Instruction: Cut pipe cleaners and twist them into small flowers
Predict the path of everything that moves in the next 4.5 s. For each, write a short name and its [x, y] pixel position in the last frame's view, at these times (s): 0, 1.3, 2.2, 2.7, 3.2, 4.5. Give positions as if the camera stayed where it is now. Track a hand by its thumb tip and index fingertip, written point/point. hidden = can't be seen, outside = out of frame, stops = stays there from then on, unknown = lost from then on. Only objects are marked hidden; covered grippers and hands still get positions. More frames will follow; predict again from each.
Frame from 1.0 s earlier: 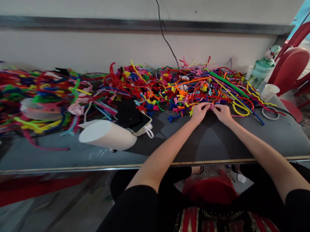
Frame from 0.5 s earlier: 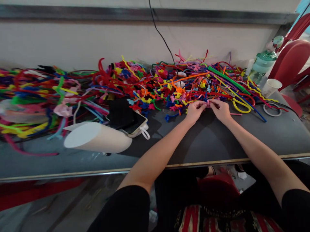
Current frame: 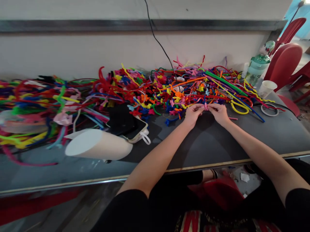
pink pipe cleaner: [206, 108] [212, 121] [208, 113] [207, 115] [208, 117] [208, 112]
left hand: [206, 107]/[204, 107] [208, 119]/[210, 121] [207, 111]/[208, 113] [208, 113]/[208, 115] [208, 114]/[208, 118] [206, 111]/[208, 110]
right hand: [207, 107]/[205, 107] [211, 121]/[212, 123] [208, 113]/[207, 115] [208, 115]/[207, 117] [208, 117]/[207, 118] [209, 113]/[208, 114]

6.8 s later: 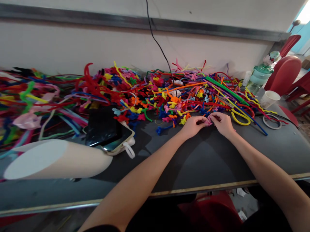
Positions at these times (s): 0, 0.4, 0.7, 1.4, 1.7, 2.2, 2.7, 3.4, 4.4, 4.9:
left hand: [209, 124]/[209, 124] [209, 121]/[207, 121] [207, 120]/[207, 120] [208, 119]/[207, 120] [208, 119]/[206, 119] [209, 119]/[206, 120] [209, 118]/[208, 121] [209, 118]/[208, 122] [207, 128]/[205, 128] [204, 119]/[204, 124]
right hand: [211, 117]/[208, 118] [207, 118]/[205, 120] [207, 118]/[205, 119] [207, 119]/[205, 119] [207, 119]/[205, 120] [207, 120]/[204, 119] [209, 118]/[208, 117] [208, 119]/[206, 122] [209, 130]/[211, 130] [208, 121]/[205, 120]

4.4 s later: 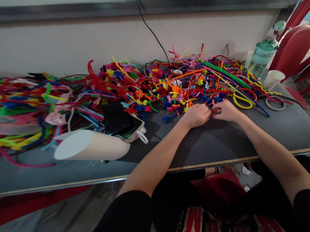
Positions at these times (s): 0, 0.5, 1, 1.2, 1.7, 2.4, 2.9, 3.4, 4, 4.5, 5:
pink pipe cleaner: [213, 110] [208, 106] [209, 107] [209, 106] [209, 104] [213, 104] [217, 107] [216, 109] stops
scissors with yellow and red handles: [241, 97] [241, 97] [241, 97] [241, 97] [241, 97] [241, 97] [241, 97] [250, 101] [233, 113] [226, 120] [227, 119]
left hand: [209, 113]/[207, 114] [206, 105]/[206, 110] [208, 104]/[208, 107] [208, 103]/[208, 107] [206, 101]/[207, 101] [205, 100]/[205, 102] [208, 102]/[209, 104] [209, 102]/[209, 104] [209, 101]/[208, 106] [209, 101]/[208, 105] [213, 104]/[211, 109]
right hand: [211, 115]/[213, 115] [210, 107]/[207, 107] [210, 106]/[209, 109] [210, 104]/[211, 108] [210, 104]/[211, 107] [227, 93]/[226, 95] [246, 102]/[245, 93] [239, 98]/[247, 105] [225, 123]/[234, 119] [220, 131]/[228, 121] [221, 130]/[229, 121]

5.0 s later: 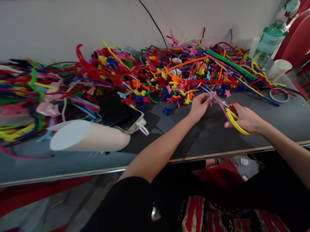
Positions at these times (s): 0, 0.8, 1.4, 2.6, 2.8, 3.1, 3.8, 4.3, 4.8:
pink pipe cleaner: [217, 101] [216, 101] [216, 99] [215, 93] [216, 95] [208, 94] hidden hidden hidden
scissors with yellow and red handles: [231, 111] [230, 110] [231, 108] [246, 96] stops
left hand: [216, 95]/[214, 100] [215, 96]/[213, 102] [215, 94]/[212, 101] [207, 89]/[207, 91] [208, 90]/[208, 92] [206, 91]/[207, 91] [172, 83]/[157, 70] [209, 100]/[214, 98] [209, 100]/[213, 100]
right hand: [223, 122]/[231, 113] [222, 117]/[231, 114] [223, 116]/[234, 110] [246, 98]/[251, 94] [231, 97]/[231, 94] [209, 94]/[206, 96] [218, 89]/[221, 75] [235, 72]/[234, 59] [237, 72]/[236, 69]

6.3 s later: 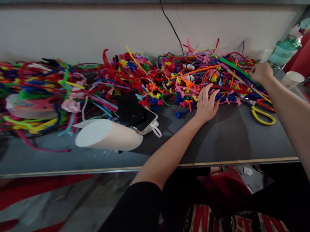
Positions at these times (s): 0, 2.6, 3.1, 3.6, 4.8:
green pipe cleaner: hidden [233, 113] [233, 107] [243, 106] [238, 106]
left hand: [221, 101]/[219, 90] [224, 110]/[220, 109] [223, 109]/[228, 106] [222, 107]/[221, 105] [222, 103]/[222, 103]

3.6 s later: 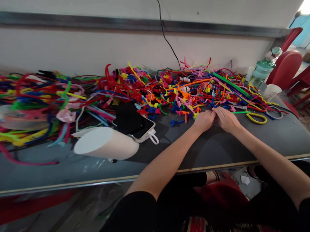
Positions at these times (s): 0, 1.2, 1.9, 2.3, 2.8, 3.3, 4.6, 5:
green pipe cleaner: [234, 113] [230, 113] [230, 113] [230, 116] [231, 119] [235, 117] stops
left hand: [216, 114]/[215, 113] [215, 111]/[215, 111] [213, 110]/[216, 108] [213, 112]/[214, 111] [211, 113]/[215, 113] [210, 110]/[209, 116] [213, 109]/[211, 112] [212, 109]/[211, 111]
right hand: [218, 115]/[212, 109] [219, 108]/[218, 108] [215, 110]/[214, 112] [216, 112]/[214, 114] [217, 116]/[215, 119] [215, 114]/[212, 117] [214, 112]/[212, 115] [215, 112]/[212, 114]

